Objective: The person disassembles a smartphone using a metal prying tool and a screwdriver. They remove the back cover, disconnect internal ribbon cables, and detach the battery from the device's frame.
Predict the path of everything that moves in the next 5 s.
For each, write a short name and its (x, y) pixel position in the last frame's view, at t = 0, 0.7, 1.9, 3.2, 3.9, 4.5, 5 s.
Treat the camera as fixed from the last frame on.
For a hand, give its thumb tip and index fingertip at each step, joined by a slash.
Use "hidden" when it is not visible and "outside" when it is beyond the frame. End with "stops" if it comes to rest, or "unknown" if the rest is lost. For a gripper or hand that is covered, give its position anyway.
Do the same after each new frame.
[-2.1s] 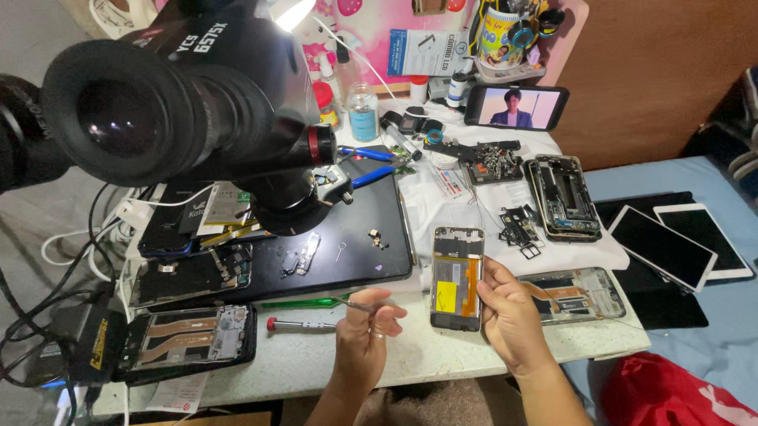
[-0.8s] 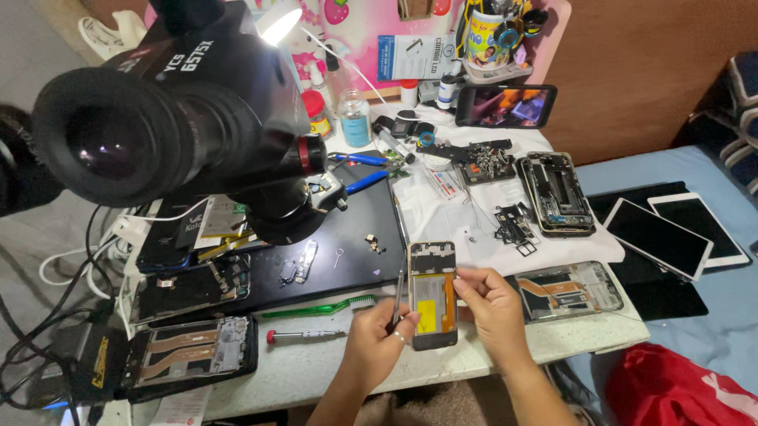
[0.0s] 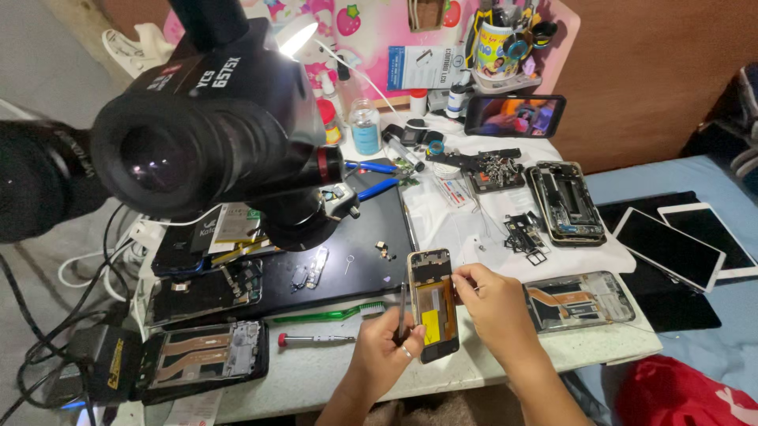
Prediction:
opened smartphone with yellow battery label: (434, 305) (427, 305) (434, 309) (434, 322) (424, 322) stops
metal prying tool: (402, 312) (388, 309) (399, 324) (412, 385) (426, 381) (397, 381) (310, 385)
left hand: (421, 333)/(414, 335) (417, 327)/(412, 330) (418, 329)/(413, 332) (428, 360)/(432, 341) (438, 373)/(433, 366) (412, 351)/(408, 339) (310, 377)/(315, 359)
right hand: (455, 279)/(453, 276) (444, 278)/(451, 281) (455, 284)/(458, 285) (475, 332)/(467, 320) (464, 349)/(454, 336) (468, 348)/(465, 316) (456, 346)/(452, 313)

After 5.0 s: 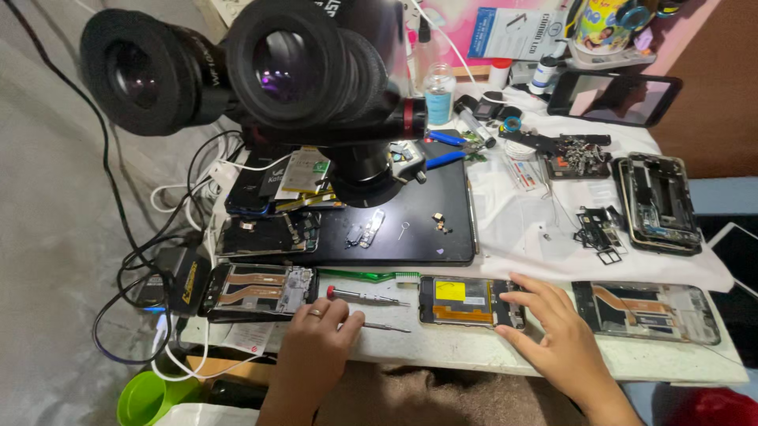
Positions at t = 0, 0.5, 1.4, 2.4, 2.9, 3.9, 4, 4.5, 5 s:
opened smartphone with yellow battery label: (471, 302) (473, 304) (473, 301) (477, 299) (478, 302) (483, 301) (486, 301) (490, 303) (491, 309)
metal prying tool: (371, 325) (378, 308) stops
silver screwdriver with red cap: (361, 296) (386, 300) (420, 279) (454, 295) (495, 306) (485, 288) hidden hidden hidden
left hand: (351, 329)/(358, 313) (374, 310)/(380, 289) (411, 303)/(422, 280) (457, 304)/(441, 272) (482, 295)/(467, 264) (487, 285)/(483, 272) (491, 284)/(487, 271) (494, 285)/(498, 270) (502, 292)/(515, 269)
right hand: (503, 329)/(503, 296) (502, 331)/(512, 304) (509, 327)/(517, 307) (508, 326)/(516, 306) (495, 338)/(519, 288) (502, 335)/(511, 311) (501, 335)/(511, 312) (501, 333)/(512, 310) (501, 334)/(507, 300)

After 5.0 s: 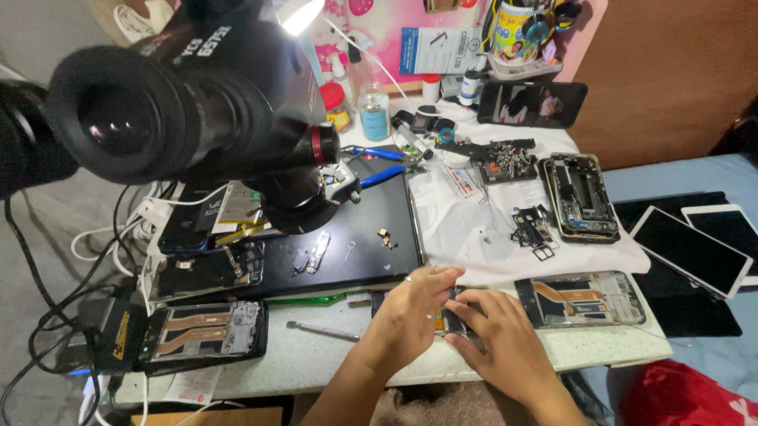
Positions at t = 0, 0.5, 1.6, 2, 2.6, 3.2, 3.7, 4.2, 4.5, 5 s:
opened smartphone with yellow battery label: (438, 316) (451, 318) (456, 313) (445, 310) (445, 308) (436, 311) (435, 309) (432, 312) (426, 310) (423, 311)
silver screwdriver with red cap: hidden hidden (436, 299) (436, 288) (441, 283) (425, 277) (422, 281) (430, 304) (420, 313) (431, 323)
left hand: (441, 298)/(448, 275) (461, 287)/(452, 274) (459, 286)/(452, 272) (446, 290)/(448, 273) (447, 289)/(440, 270) (434, 279)/(407, 262) (429, 283)/(405, 266) (431, 305)/(421, 292) (418, 318)/(406, 308) (425, 325)/(414, 318)
right hand: (450, 339)/(452, 305) (450, 338)/(454, 306) (451, 326)/(457, 307) (454, 321)/(451, 300) (448, 325)/(451, 302) (456, 310)/(460, 306) (463, 303)/(461, 297) (452, 337)/(447, 294) (454, 337)/(455, 293) (453, 338)/(454, 285)

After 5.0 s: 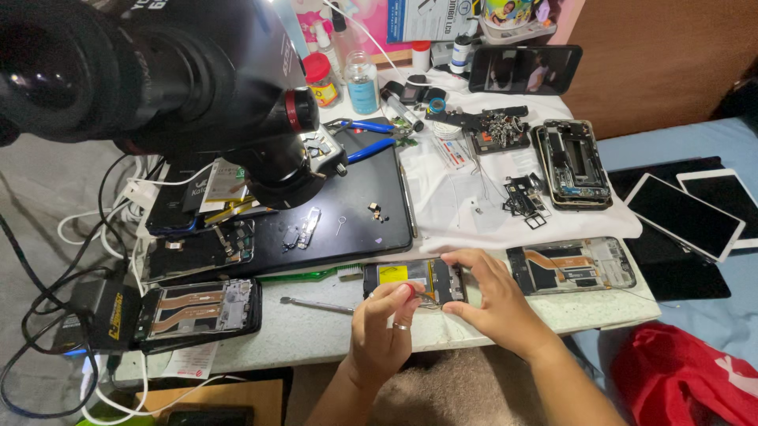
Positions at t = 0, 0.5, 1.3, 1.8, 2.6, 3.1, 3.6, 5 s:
opened smartphone with yellow battery label: (416, 284) (422, 277) (423, 279) (423, 281) (425, 284) (427, 283) (439, 284) (441, 286)
silver screwdriver with red cap: (422, 295) (413, 296) (416, 299) (427, 306) (428, 271) (432, 266) (439, 260) hidden
left hand: (417, 297)/(404, 290) (408, 299)/(393, 292) (409, 303)/(393, 297) (423, 310)/(413, 305) (420, 278)/(411, 276) (428, 274)/(417, 270) (440, 261)/(434, 248) (444, 245)/(435, 227)
right hand: (446, 310)/(447, 258) (455, 301)/(452, 259) (451, 310)/(451, 257) (452, 311)/(456, 254) (453, 310)/(460, 250) (451, 311)/(463, 244) (451, 312)/(462, 244) (447, 316)/(466, 228)

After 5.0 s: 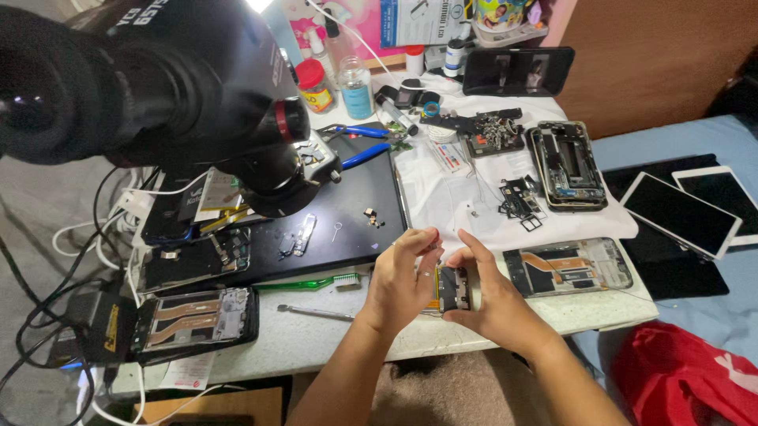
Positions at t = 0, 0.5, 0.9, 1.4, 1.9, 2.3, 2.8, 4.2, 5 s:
opened smartphone with yellow battery label: (437, 291) (439, 292) (452, 289) (460, 284) (458, 291) (433, 293) (438, 297) (421, 292) (422, 292)
silver screwdriver with red cap: hidden hidden hidden hidden hidden hidden hidden (410, 249) (381, 255)
left hand: (438, 251)/(428, 234) (439, 252)/(435, 234) (450, 253)/(453, 230) (455, 250)/(469, 227) (449, 248)/(455, 227) (442, 244)/(433, 231) (448, 252)/(445, 227) (408, 243)/(381, 229) (395, 258)/(366, 245)
right hand: (444, 321)/(461, 233) (445, 323)/(456, 236) (447, 319)/(459, 233) (453, 314)/(477, 222) (452, 322)/(474, 232) (442, 297)/(456, 235) (449, 290)/(457, 233) (446, 283)/(448, 265) (480, 258)/(477, 243)

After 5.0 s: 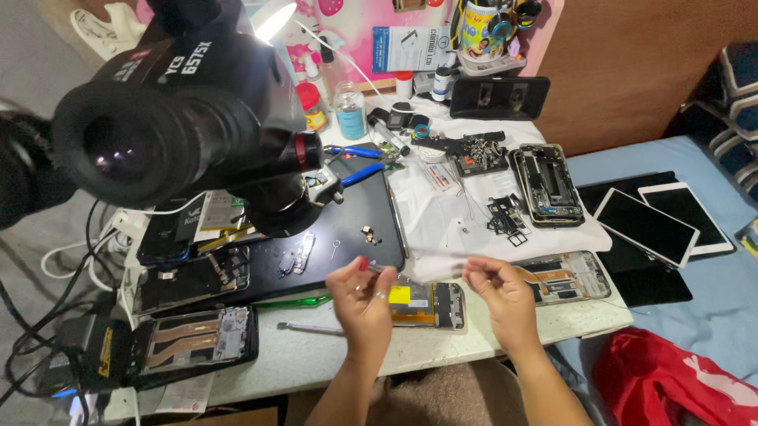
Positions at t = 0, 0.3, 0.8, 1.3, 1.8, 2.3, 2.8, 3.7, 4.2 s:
silver screwdriver with red cap: (379, 270) (385, 273) (399, 285) (403, 283) (415, 294) (423, 302) (402, 293) (396, 282) (390, 279)
left hand: (392, 273)/(364, 261) (392, 281)/(367, 270) (403, 279)/(392, 244) (398, 288)/(373, 269) (410, 301)/(385, 287) (417, 308)/(393, 292) (397, 301)/(373, 291) (386, 281)/(365, 272) (377, 280)/(355, 273)
right hand: (472, 272)/(468, 257) (446, 334)/(451, 268) (446, 336)/(466, 267) (448, 332)/(465, 264) (454, 322)/(458, 282) (455, 324)/(459, 285) (456, 328)/(459, 273) (459, 330)/(460, 263) (455, 328)/(444, 281)

